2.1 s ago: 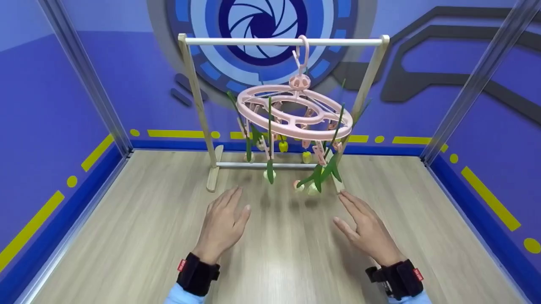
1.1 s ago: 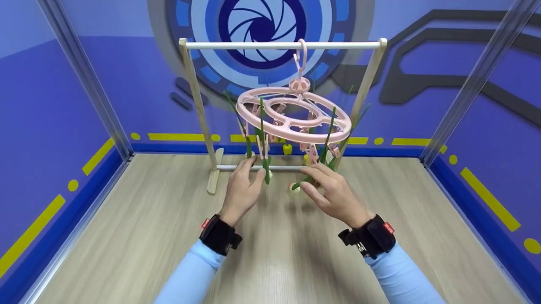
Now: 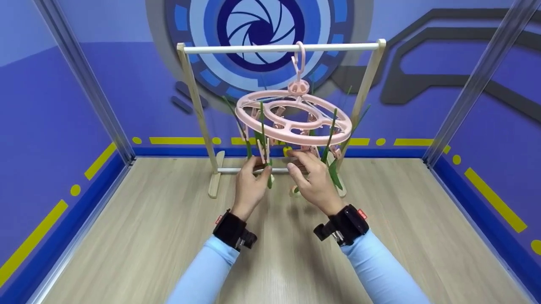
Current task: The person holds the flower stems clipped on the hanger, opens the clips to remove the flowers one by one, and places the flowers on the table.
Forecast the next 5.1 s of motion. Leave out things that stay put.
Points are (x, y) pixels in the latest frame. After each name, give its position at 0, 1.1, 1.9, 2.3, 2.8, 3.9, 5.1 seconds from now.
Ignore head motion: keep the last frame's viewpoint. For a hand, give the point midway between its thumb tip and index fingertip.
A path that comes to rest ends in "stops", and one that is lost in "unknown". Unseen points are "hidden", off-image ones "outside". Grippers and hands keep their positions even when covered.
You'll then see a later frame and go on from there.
white tulip with green stem: (268, 169) (270, 179) (269, 182) (269, 186) (266, 187) (262, 186) (262, 189)
left hand: (273, 167) (273, 170) (272, 170) (271, 178) (269, 181) (265, 184) (266, 188)
right hand: (291, 162) (278, 145) (274, 151) (276, 155) (276, 157) (277, 161) (281, 163)

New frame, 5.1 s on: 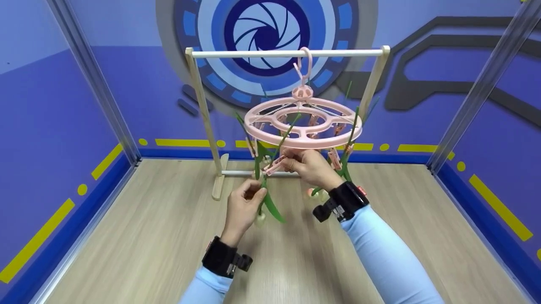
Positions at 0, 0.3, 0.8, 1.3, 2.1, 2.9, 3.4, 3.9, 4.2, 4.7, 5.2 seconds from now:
white tulip with green stem: (265, 192) (264, 194) (259, 194) (250, 199) (231, 206) (213, 199) (205, 198) (196, 201) (199, 200) (201, 210) (202, 217)
left hand: (269, 191) (268, 192) (266, 196) (260, 200) (245, 209) (229, 207) (219, 207) (206, 213) (202, 216) (201, 222) (203, 228)
right hand: (285, 166) (285, 165) (285, 165) (285, 163) (295, 167) (309, 193) (310, 201) (307, 212) (307, 213) (304, 215) (292, 223)

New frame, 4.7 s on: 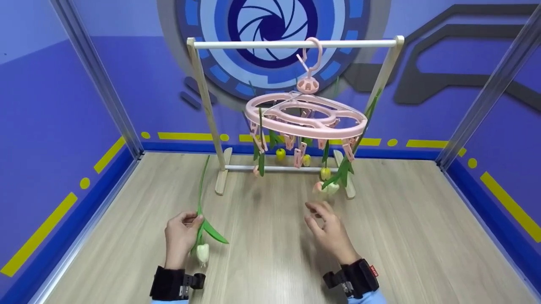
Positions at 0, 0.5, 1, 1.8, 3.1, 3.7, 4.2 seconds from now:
white tulip with green stem: (201, 218) (202, 224) (202, 226) (203, 228) (196, 243) stops
left hand: (204, 218) (206, 224) (206, 228) (206, 231) (208, 219) (232, 213) (275, 207)
right hand: (309, 213) (296, 220) (283, 229) (275, 240) (281, 233) (301, 215) (342, 183)

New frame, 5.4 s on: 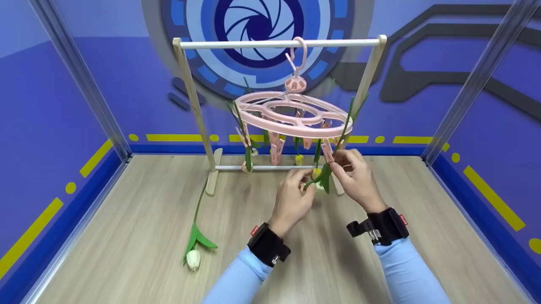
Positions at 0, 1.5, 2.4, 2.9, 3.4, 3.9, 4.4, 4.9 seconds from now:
pale peach tulip with green stem: (325, 173) (294, 181) (279, 180) (274, 184) (269, 184) (265, 187) stops
left hand: (316, 181) (297, 182) (284, 183) (279, 187) (272, 185) stops
right hand: (334, 163) (305, 171) (296, 159) (286, 157) (281, 159) (283, 162) (284, 167) (285, 168)

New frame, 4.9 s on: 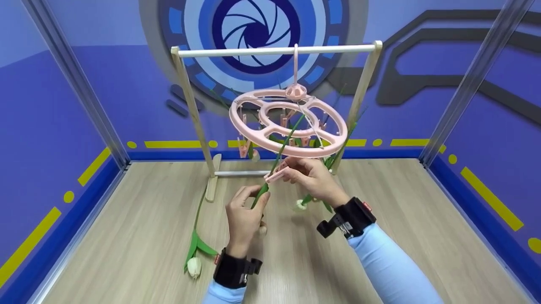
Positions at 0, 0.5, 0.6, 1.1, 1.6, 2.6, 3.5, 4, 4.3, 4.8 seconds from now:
pale peach tulip with green stem: (263, 191) (263, 191) (263, 190) (264, 191) (265, 191) (257, 196) (228, 198) (215, 197) (210, 198) (210, 201)
left hand: (270, 193) (271, 193) (272, 193) (272, 194) (272, 195) (265, 200) (236, 200) (223, 199) (218, 200) (217, 203)
right hand: (284, 173) (284, 173) (285, 173) (287, 173) (289, 173) (291, 171) (299, 169) (304, 187) (302, 200) (303, 212)

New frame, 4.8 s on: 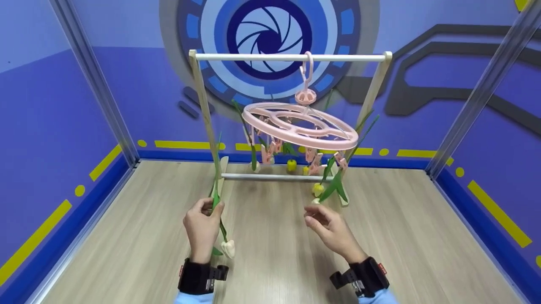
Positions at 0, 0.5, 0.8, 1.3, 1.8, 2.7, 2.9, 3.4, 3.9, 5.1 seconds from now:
pale peach tulip with green stem: (216, 201) (225, 209) (230, 213) (228, 219) (227, 222) (224, 223) (225, 222) (246, 235) stops
left hand: (223, 204) (228, 212) (229, 218) (227, 224) (224, 228) (220, 225) (221, 223) (228, 214) (246, 207) (313, 199)
right hand: (308, 216) (304, 224) (302, 225) (297, 228) (294, 231) (294, 232) (296, 230) (304, 226) (324, 208) (355, 165)

